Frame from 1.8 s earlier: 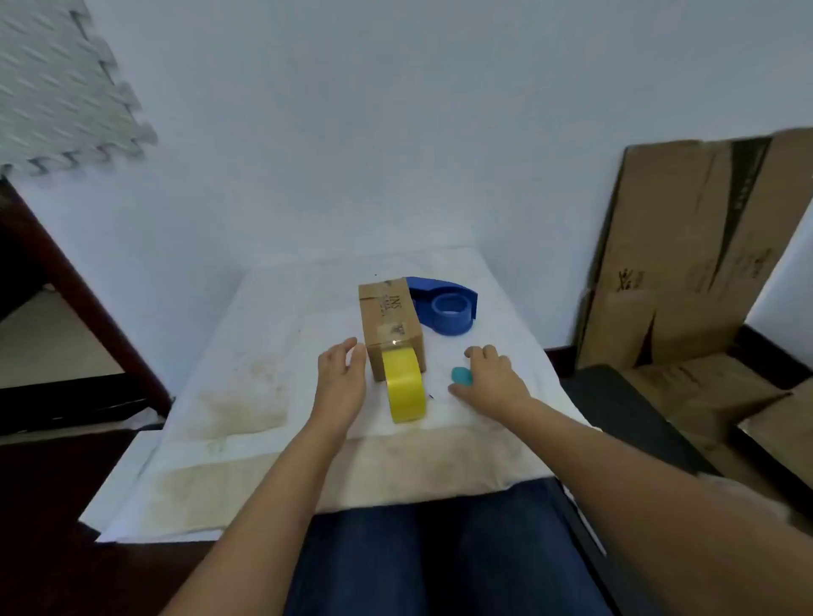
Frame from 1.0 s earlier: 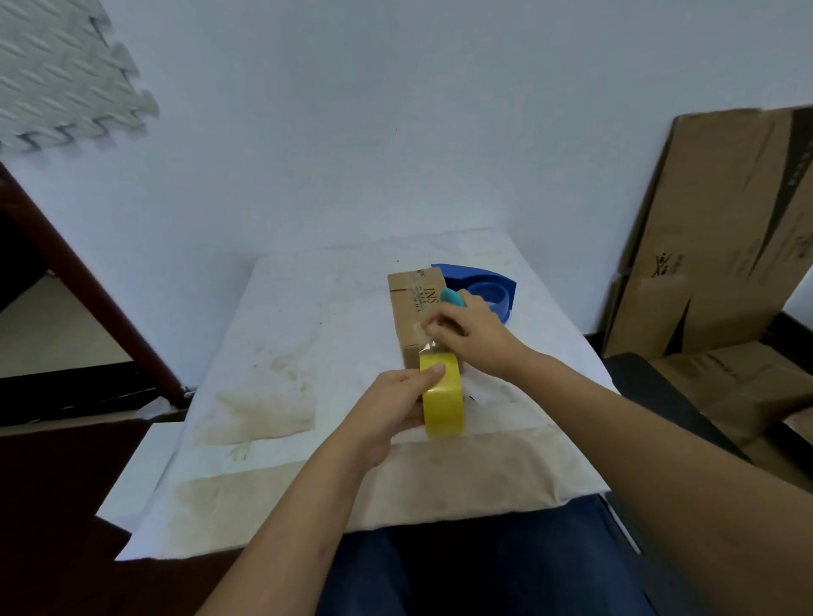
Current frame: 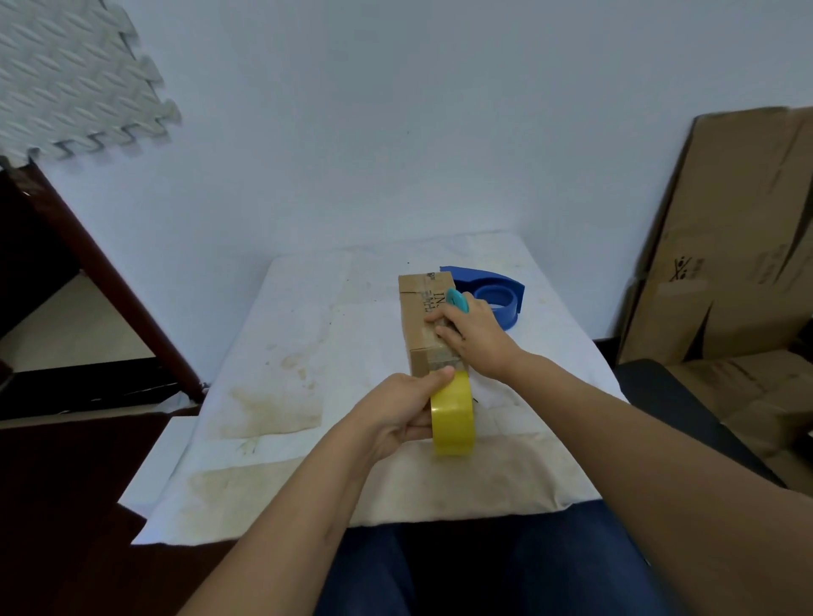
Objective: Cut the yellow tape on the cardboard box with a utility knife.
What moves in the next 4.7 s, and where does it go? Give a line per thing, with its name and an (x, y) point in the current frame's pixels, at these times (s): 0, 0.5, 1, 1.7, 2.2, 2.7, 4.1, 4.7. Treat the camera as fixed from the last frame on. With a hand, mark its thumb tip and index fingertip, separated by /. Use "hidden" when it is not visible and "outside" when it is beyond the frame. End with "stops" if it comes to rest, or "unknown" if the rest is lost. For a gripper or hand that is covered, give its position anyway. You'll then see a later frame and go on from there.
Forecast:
yellow tape roll: (452, 411) (425, 436) (428, 444) (423, 446) (425, 435) (424, 434) (416, 444) (416, 453)
small teal utility knife: (457, 301) (455, 318) (453, 323) (449, 326) (447, 333) (486, 331) (436, 348) (434, 349)
small cardboard box: (431, 321) (429, 339) stops
left hand: (454, 370)/(456, 393) (426, 386)/(433, 413) (426, 394)/(436, 420) (434, 388)/(428, 410) (446, 391)/(454, 400) (429, 385)/(441, 397) (431, 390)/(446, 399) (430, 399)/(437, 412)
right hand: (438, 325)/(429, 315) (417, 360)/(424, 330) (416, 361)/(422, 334) (414, 367)/(425, 330) (419, 374)/(424, 329) (478, 331)/(475, 291) (426, 343)/(421, 338) (424, 344)/(422, 338)

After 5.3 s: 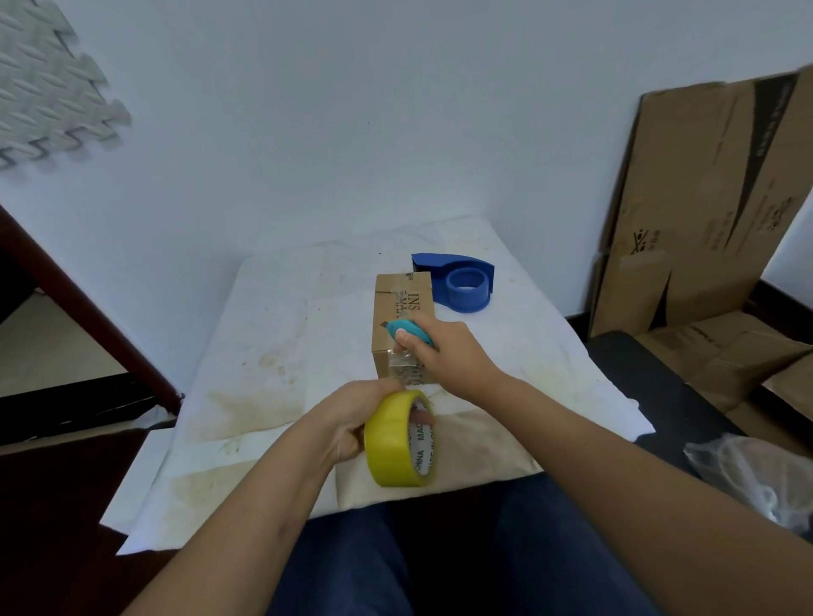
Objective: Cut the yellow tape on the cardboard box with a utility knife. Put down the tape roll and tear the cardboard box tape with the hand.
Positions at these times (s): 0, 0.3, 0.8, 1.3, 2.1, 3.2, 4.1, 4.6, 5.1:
yellow tape roll: (399, 439) (407, 438) (408, 437) (408, 434) (388, 435) (366, 435) (360, 418) (451, 326) (501, 336)
small teal utility knife: (409, 333) (410, 324) (414, 358) (405, 369) (401, 372) (410, 358) (425, 320) (510, 291) (541, 288)
left hand: (411, 393)/(419, 398) (411, 391)/(423, 394) (410, 382)/(416, 383) (418, 379)/(422, 387) (411, 381)/(412, 396) (389, 386)/(395, 400) (371, 358)/(380, 369) (435, 293)/(443, 280) (497, 320)/(496, 299)
right hand: (398, 327)/(396, 326) (398, 321)/(401, 336) (406, 363)/(418, 366) (409, 368)/(412, 359) (408, 364)/(414, 356) (410, 362)/(421, 364) (418, 325)/(408, 319) (506, 276)/(489, 284) (509, 293)/(526, 279)

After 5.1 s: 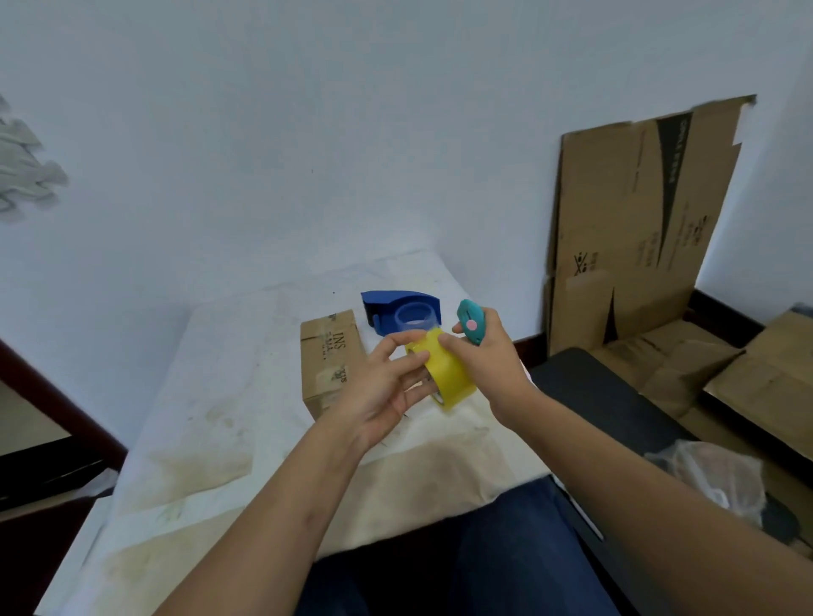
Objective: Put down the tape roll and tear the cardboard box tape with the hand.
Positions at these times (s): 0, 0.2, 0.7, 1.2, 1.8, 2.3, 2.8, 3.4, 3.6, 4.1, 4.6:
yellow tape roll: (443, 368) (455, 384) (458, 366) (470, 381) stops
small teal utility knife: (471, 321) (469, 331) (449, 321) (418, 375) (385, 425) (361, 436) (365, 437) (366, 439) (367, 439) hidden hidden
left hand: (432, 355)/(431, 335) (442, 368)/(443, 349) (415, 364)/(413, 337) (309, 358)/(328, 344) (310, 387)/(339, 379) (307, 384)/(341, 370) (324, 379)/(350, 358) (342, 383)/(353, 359) (345, 390)/(353, 362) (348, 399)/(351, 369) (348, 413)/(348, 363)
right hand: (441, 329)/(458, 313) (444, 338)/(455, 326) (452, 332)/(445, 319) (424, 388)/(417, 367) (379, 415)/(363, 416) (340, 391)/(331, 424) (348, 399)/(334, 428) (351, 396)/(342, 427) (351, 397)/(344, 428) (363, 398)/(359, 422) (343, 394)/(357, 350)

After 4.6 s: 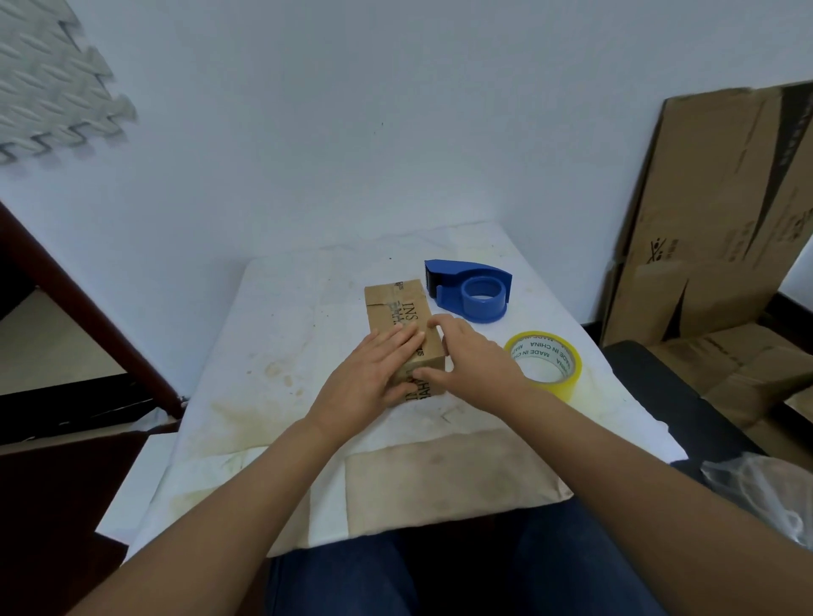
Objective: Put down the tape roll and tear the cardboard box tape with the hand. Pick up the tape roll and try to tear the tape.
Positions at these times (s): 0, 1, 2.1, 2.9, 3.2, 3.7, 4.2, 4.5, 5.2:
yellow tape roll: (544, 366) (531, 369) (494, 389) (497, 405) stops
small teal utility knife: hidden hidden (556, 405) (534, 406) (531, 408) (530, 413) (536, 396) (532, 390) (534, 386)
left hand: (412, 385)/(416, 334) (470, 358)/(488, 323) (496, 340)/(499, 344) (490, 362)/(494, 360) (494, 359)/(496, 361) (498, 366)/(500, 369) (496, 352)/(497, 353) (492, 353)/(496, 331) (485, 358)/(478, 358)
right hand: (412, 366)/(427, 321) (541, 351)/(529, 362) (518, 366)/(515, 387) (509, 370)/(510, 370) (502, 372)/(509, 366) (499, 375)/(504, 365) (511, 356)/(507, 354) (510, 352)/(506, 350) (510, 349)/(525, 343)

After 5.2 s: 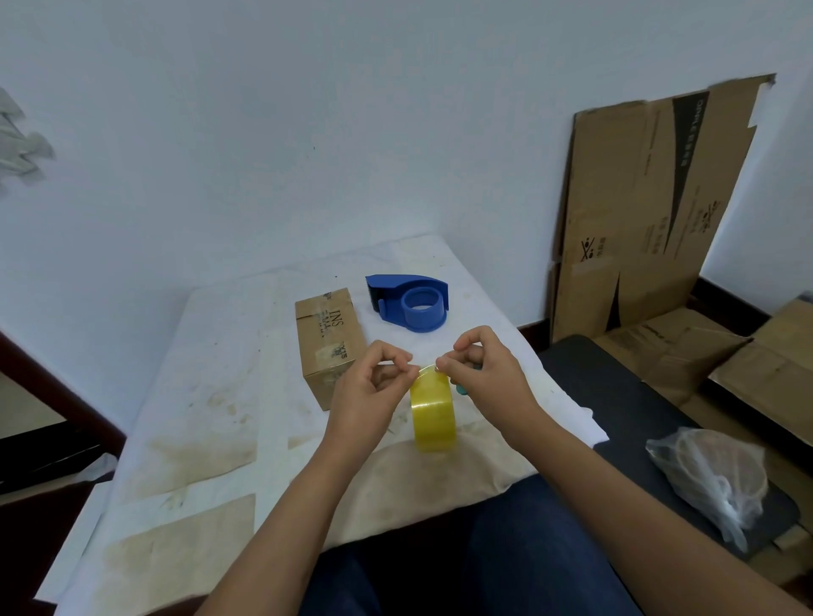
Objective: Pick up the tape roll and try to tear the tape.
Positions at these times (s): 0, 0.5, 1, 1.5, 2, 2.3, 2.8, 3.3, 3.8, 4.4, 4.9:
yellow tape roll: (433, 410) (433, 410) (432, 410) (433, 411) (432, 409) (431, 409) (430, 410) (430, 415) (444, 369) (446, 348) (446, 351)
small teal utility knife: (462, 389) (467, 384) (469, 384) (466, 384) (466, 389) (463, 389) (459, 401) (461, 410) hidden hidden (484, 327)
left hand: (415, 367)/(408, 368) (414, 370)/(420, 351) (416, 371)/(420, 350) (415, 368)/(421, 356) (419, 364)/(422, 361) (420, 358)/(416, 360) (423, 355)/(415, 363) (412, 369)/(414, 372) (374, 362)/(392, 361) (339, 338)/(357, 335) (337, 342)/(357, 338)
right hand: (438, 356)/(452, 349) (443, 360)/(431, 356) (439, 361)/(430, 353) (438, 359)/(431, 355) (437, 356)/(436, 358) (435, 359)/(438, 362) (436, 363)/(444, 357) (433, 376)/(439, 361) (443, 360)/(452, 346) (445, 351)/(439, 350) (477, 296)/(466, 312)

